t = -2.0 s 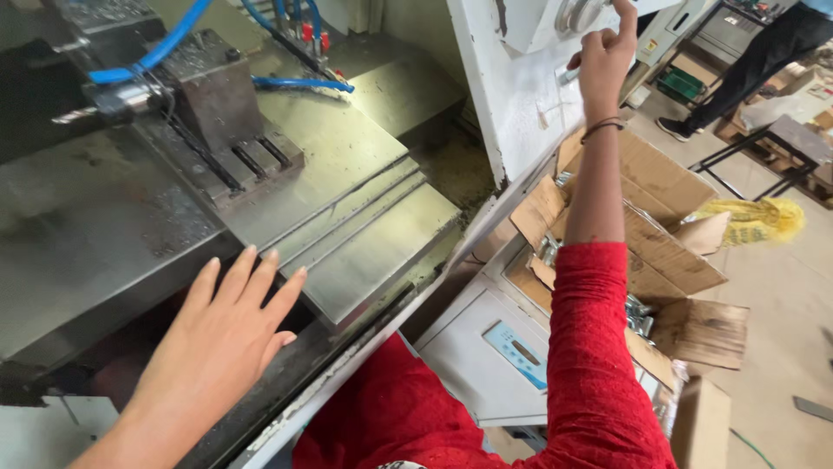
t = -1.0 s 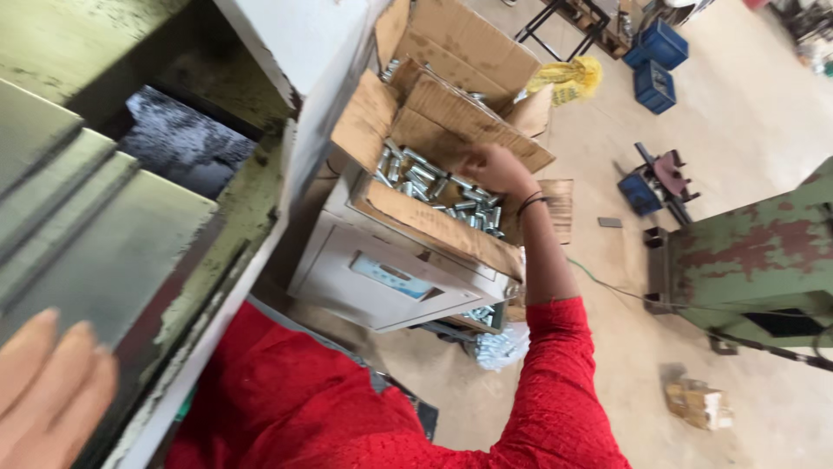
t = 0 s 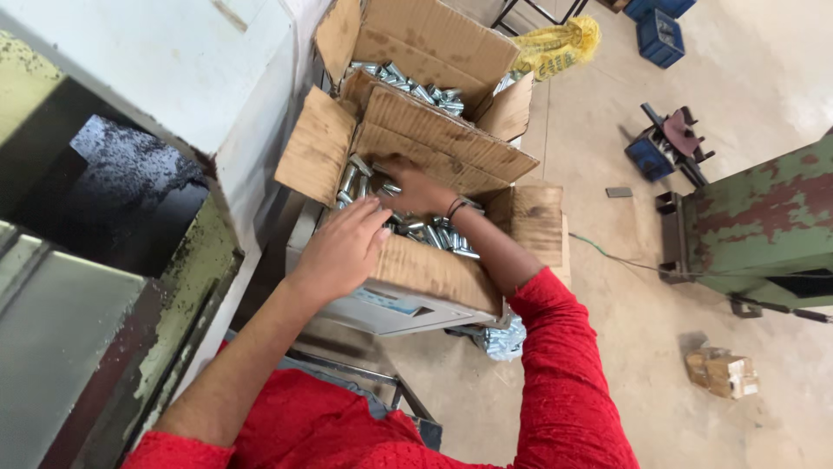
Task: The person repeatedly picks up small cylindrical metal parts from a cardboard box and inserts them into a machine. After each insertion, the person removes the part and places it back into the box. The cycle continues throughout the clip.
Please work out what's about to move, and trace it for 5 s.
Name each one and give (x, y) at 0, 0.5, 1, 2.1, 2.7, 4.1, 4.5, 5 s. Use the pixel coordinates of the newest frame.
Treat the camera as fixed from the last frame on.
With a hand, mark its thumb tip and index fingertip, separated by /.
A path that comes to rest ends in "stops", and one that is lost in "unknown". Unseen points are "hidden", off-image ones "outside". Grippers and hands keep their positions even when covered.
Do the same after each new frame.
left hand: (382, 234)/(386, 209) (375, 219)/(376, 202) (379, 217)/(378, 192) (375, 199)/(386, 186) (369, 200)/(382, 188) (390, 234)/(383, 217) (390, 237)/(382, 222) (394, 228)/(387, 216)
right hand: (369, 202)/(363, 151) (398, 211)/(386, 168) (397, 234)/(388, 184) (394, 224)/(386, 180) (397, 225)/(391, 188) stops

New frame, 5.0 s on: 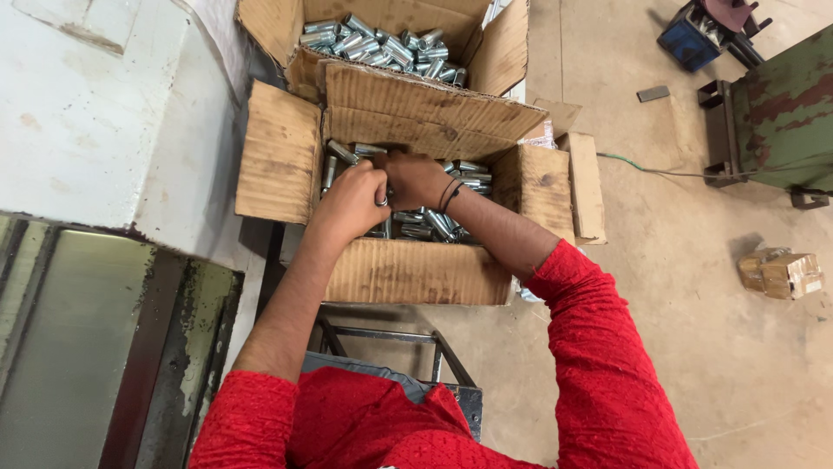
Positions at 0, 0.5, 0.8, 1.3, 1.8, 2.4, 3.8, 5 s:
bunch of silver cylindrical metal parts: (384, 193) (386, 162) (382, 160) (382, 157) (376, 157) (236, 337) outside outside
left hand: (384, 211)/(372, 200) (391, 165)/(377, 163) (392, 164)/(376, 159) (388, 154)/(378, 132) (373, 160)/(353, 121) (169, 322)/(225, 260) outside outside
right hand: (383, 208)/(380, 166) (380, 189)/(369, 157) (368, 180)/(349, 139) (376, 177)/(365, 144) (377, 184)/(357, 139) (249, 382)/(165, 321) outside outside

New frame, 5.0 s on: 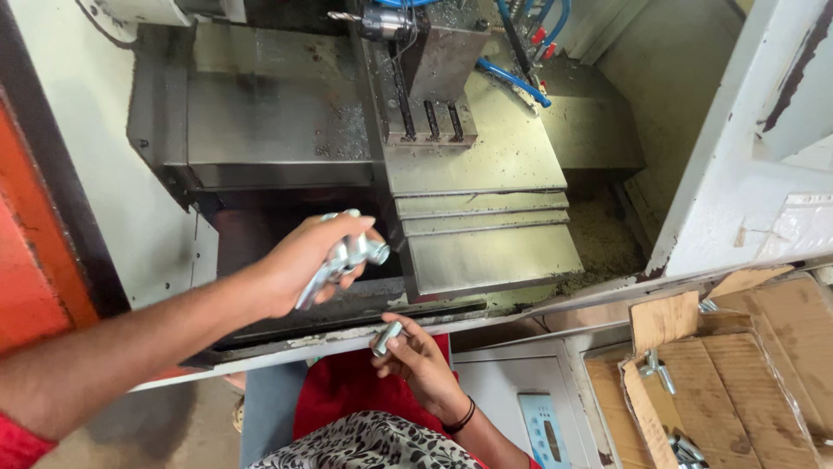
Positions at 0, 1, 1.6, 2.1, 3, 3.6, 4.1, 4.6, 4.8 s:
bunch of silver cylindrical metal parts: (346, 254) (390, 257) (368, 233) (360, 230) (358, 233) (362, 240) (365, 228) (348, 230) (343, 225)
silver cylindrical metal part: (385, 337) (280, 55) outside outside outside outside outside hidden hidden
silver cylindrical metal part: hidden outside outside (269, 4) (268, 1) (266, 11) (276, 60) (745, 168) (796, 194)
left hand: (360, 223)/(372, 247) (404, 238)/(405, 265) (381, 210)/(380, 241) (374, 208)/(374, 237) (373, 209)/(374, 237) (375, 219)/(376, 246) (378, 204)/(384, 230) (361, 205)/(375, 227) (359, 195)/(372, 216)
right hand: (391, 338)/(383, 316) (284, 61)/(287, 50) outside outside outside outside (266, 11)/outside (804, 148)/(809, 120) outside

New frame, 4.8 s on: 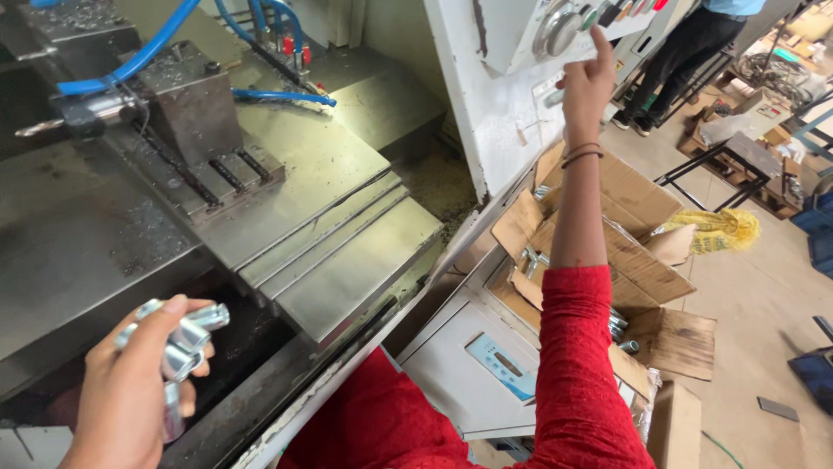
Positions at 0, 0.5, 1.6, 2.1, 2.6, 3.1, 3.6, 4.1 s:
bunch of silver cylindrical metal parts: (176, 341) (179, 344) (246, 324) (251, 324) (248, 334) (261, 338) (265, 342) (254, 345)
silver cylindrical metal part: (553, 98) (606, 128) hidden hidden hidden hidden hidden hidden
silver cylindrical metal part: hidden hidden (229, 419) (235, 416) (271, 409) (349, 267) (301, 297) (293, 301)
left hand: (175, 300)/(209, 308) (180, 304)/(207, 311) (250, 293)/(266, 319) (245, 293)/(269, 309) (250, 306)/(272, 325) (260, 313)/(279, 334) (263, 321)/(281, 326) (249, 320)/(272, 335)
right hand: (569, 62)/(591, 20) (608, 127)/(608, 114) (286, 323)/(270, 296) (247, 418)/(264, 366) (274, 432)/(277, 394) (373, 280)/(352, 264) (316, 277)/(296, 290) (305, 287)/(284, 303)

